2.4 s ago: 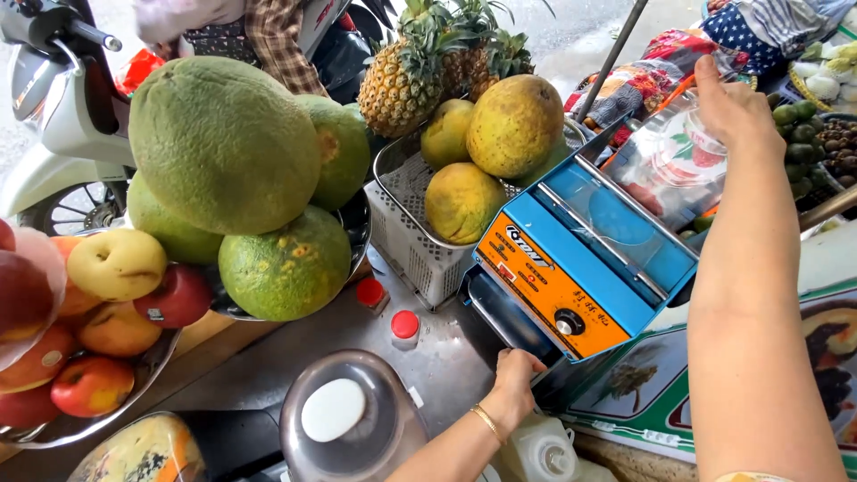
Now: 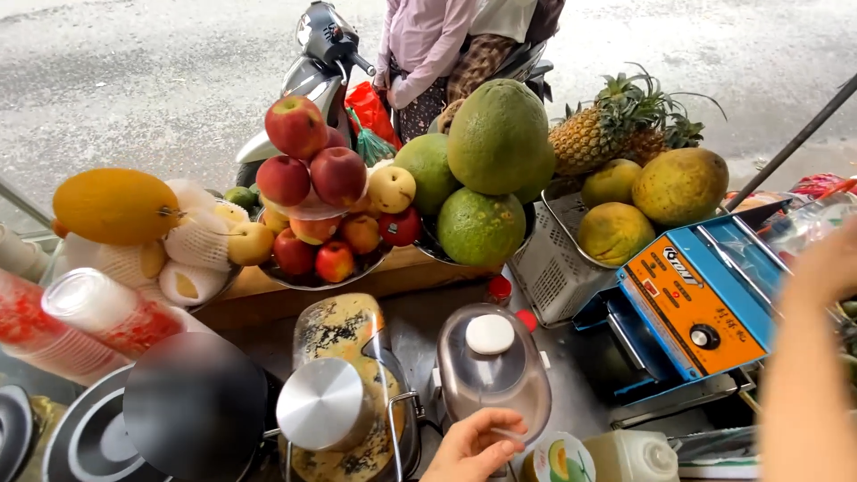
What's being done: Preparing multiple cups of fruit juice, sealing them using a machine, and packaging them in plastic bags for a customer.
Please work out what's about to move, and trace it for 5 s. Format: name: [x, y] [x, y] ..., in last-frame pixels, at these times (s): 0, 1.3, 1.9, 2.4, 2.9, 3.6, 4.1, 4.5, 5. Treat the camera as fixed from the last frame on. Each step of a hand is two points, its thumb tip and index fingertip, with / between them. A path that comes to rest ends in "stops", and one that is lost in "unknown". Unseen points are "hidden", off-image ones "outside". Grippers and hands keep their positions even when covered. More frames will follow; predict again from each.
juice cup with lychee-print lid: hidden [626, 337] [607, 409] outside outside outside outside outside hidden
juice cup with orange-print lid: hidden hidden outside outside outside outside outside [634, 340] [627, 323]
sliding metal cup tray of the sealer: [629, 345] [593, 349] [599, 332] [599, 332] [599, 332] [599, 332] [599, 332] [600, 351] [569, 350]
left hand: [509, 447]/[518, 420] [644, 374]/[621, 309] [617, 463]/[588, 349] outside outside outside outside [652, 393]/[640, 290] [642, 362]/[632, 288]

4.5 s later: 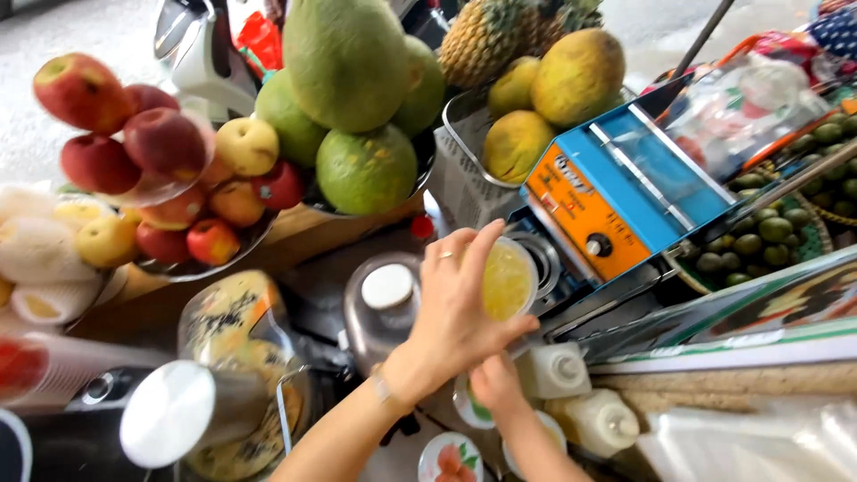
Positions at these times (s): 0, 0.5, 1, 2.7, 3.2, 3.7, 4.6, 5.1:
juice cup with orange-print lid: [506, 278] [532, 248] [523, 250] hidden hidden hidden hidden hidden
sliding metal cup tray of the sealer: [525, 274] [501, 277] hidden [543, 255] stops
roll of printed sealing film: [743, 110] [743, 110] [743, 110] [697, 101] [731, 112] [731, 112] [731, 112] hidden
left hand: [525, 333]/[495, 227] [551, 284]/[533, 210] [532, 321]/[510, 258] unknown

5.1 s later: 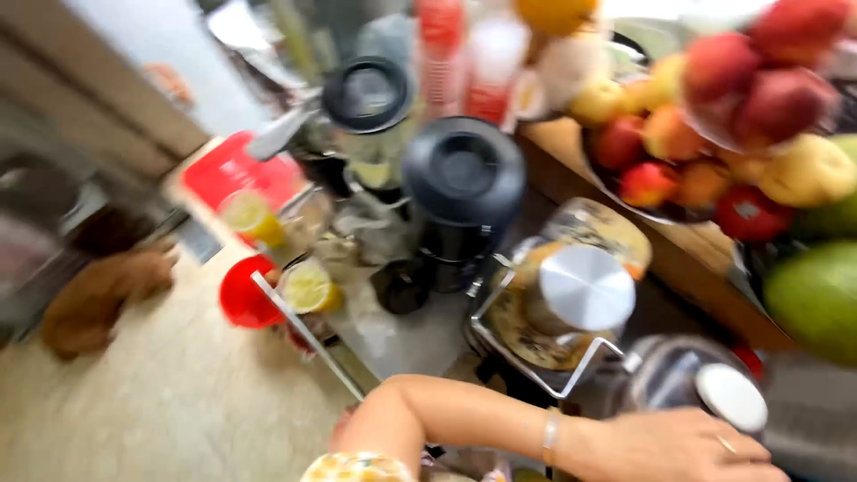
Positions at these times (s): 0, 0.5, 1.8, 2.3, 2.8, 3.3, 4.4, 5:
juice cup with orange-print lid: hidden hidden outside [521, 470] [520, 449] [514, 451] stops
juice cup with yellow-fruit-print lid: [308, 288] [308, 288] [308, 288] [308, 288] [308, 288] [286, 289] outside outside
left hand: outside/[765, 473] [752, 461]/[800, 425] outside outside/[550, 453] [344, 337]/[345, 311] [312, 304]/[281, 262] outside outside

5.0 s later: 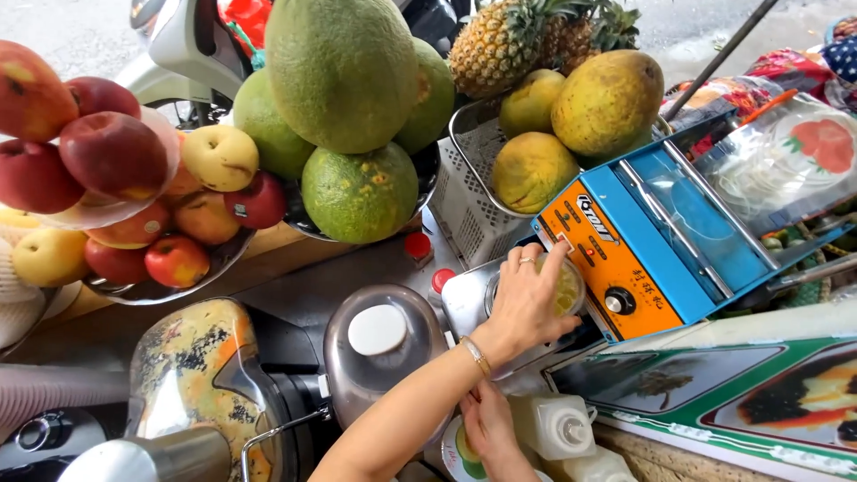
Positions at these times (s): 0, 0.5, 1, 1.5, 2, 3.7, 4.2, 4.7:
juice cup with yellow-fruit-print lid: [560, 285] [529, 295] [548, 293] hidden hidden hidden hidden hidden
sliding metal cup tray of the sealer: [506, 305] [491, 300] [528, 302] [542, 287] [540, 304] stops
roll of printed sealing film: [783, 163] [783, 163] [783, 163] [783, 163] [797, 184] [651, 311] stops
metal lever of the sealer: [817, 273] [817, 273] [817, 273] [817, 273] [817, 273] [636, 440] [605, 431] [712, 375]
left hand: [573, 322]/[564, 242] [539, 327]/[530, 259] [518, 396]/[508, 335] [413, 400]/[370, 353] [416, 398]/[374, 349] outside outside outside
right hand: [482, 372]/[471, 367] [463, 372]/[457, 365] [479, 362]/[476, 336] [556, 310]/[558, 307] [725, 155]/[791, 147] [587, 384]/[599, 363] [593, 359]/[583, 345] unknown

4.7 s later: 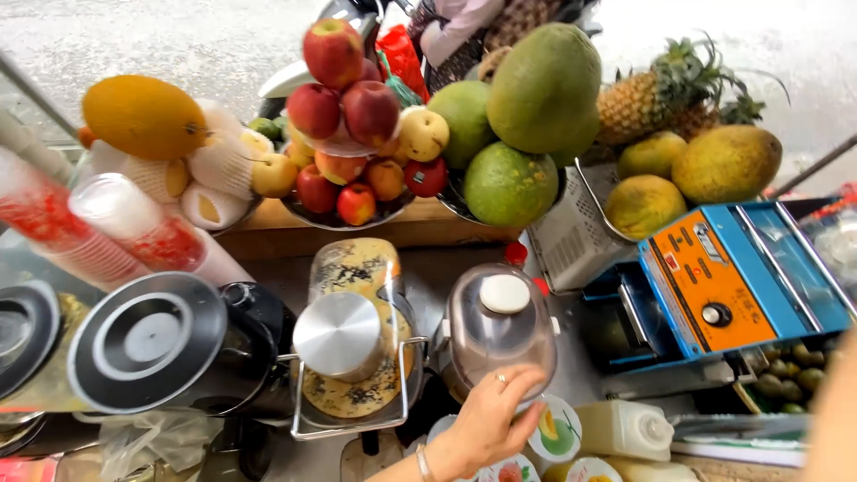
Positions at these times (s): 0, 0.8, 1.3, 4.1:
juice cup with yellow-fruit-print lid: hidden hidden [622, 295] outside
sliding metal cup tray of the sealer: [632, 316] [628, 317] [565, 306] [614, 297]
metal lever of the sealer: [824, 309] outside stops
left hand: [538, 408]/[540, 376] [607, 297]/[604, 257] [624, 331]/[621, 271] outside/[162, 449]

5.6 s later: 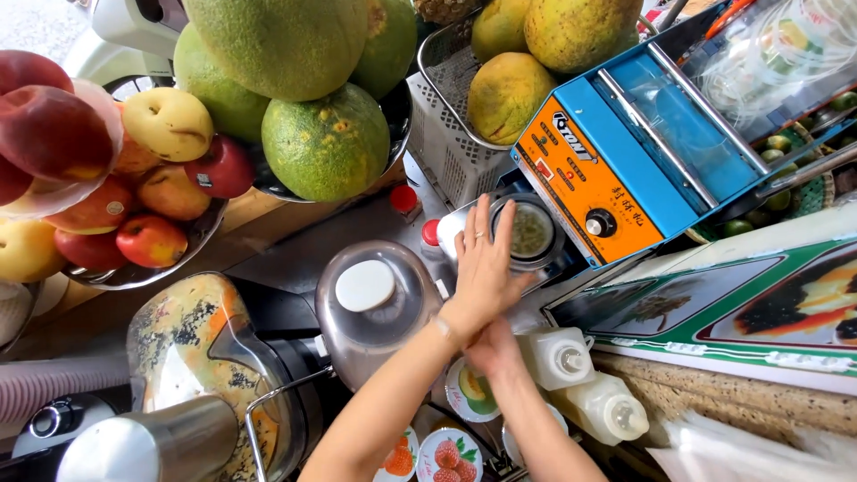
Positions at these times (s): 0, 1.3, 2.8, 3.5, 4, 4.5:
sliding metal cup tray of the sealer: [502, 244] [552, 242] [552, 242] [552, 242] [552, 242] [560, 223]
roll of printed sealing film: [777, 70] [799, 30] hidden hidden hidden hidden
metal lever of the sealer: [801, 174] [801, 174] hidden [799, 236] [822, 223] [851, 206]
left hand: [534, 281]/[509, 203] [436, 327]/[382, 282] [420, 437]/[379, 399] outside [419, 411]/[397, 371] [435, 353]/[410, 313]
right hand: [482, 301]/[468, 290] outside [717, 232]/[731, 219] [748, 247]/[735, 232] [724, 84]/[767, 55] [560, 237]/[587, 239]

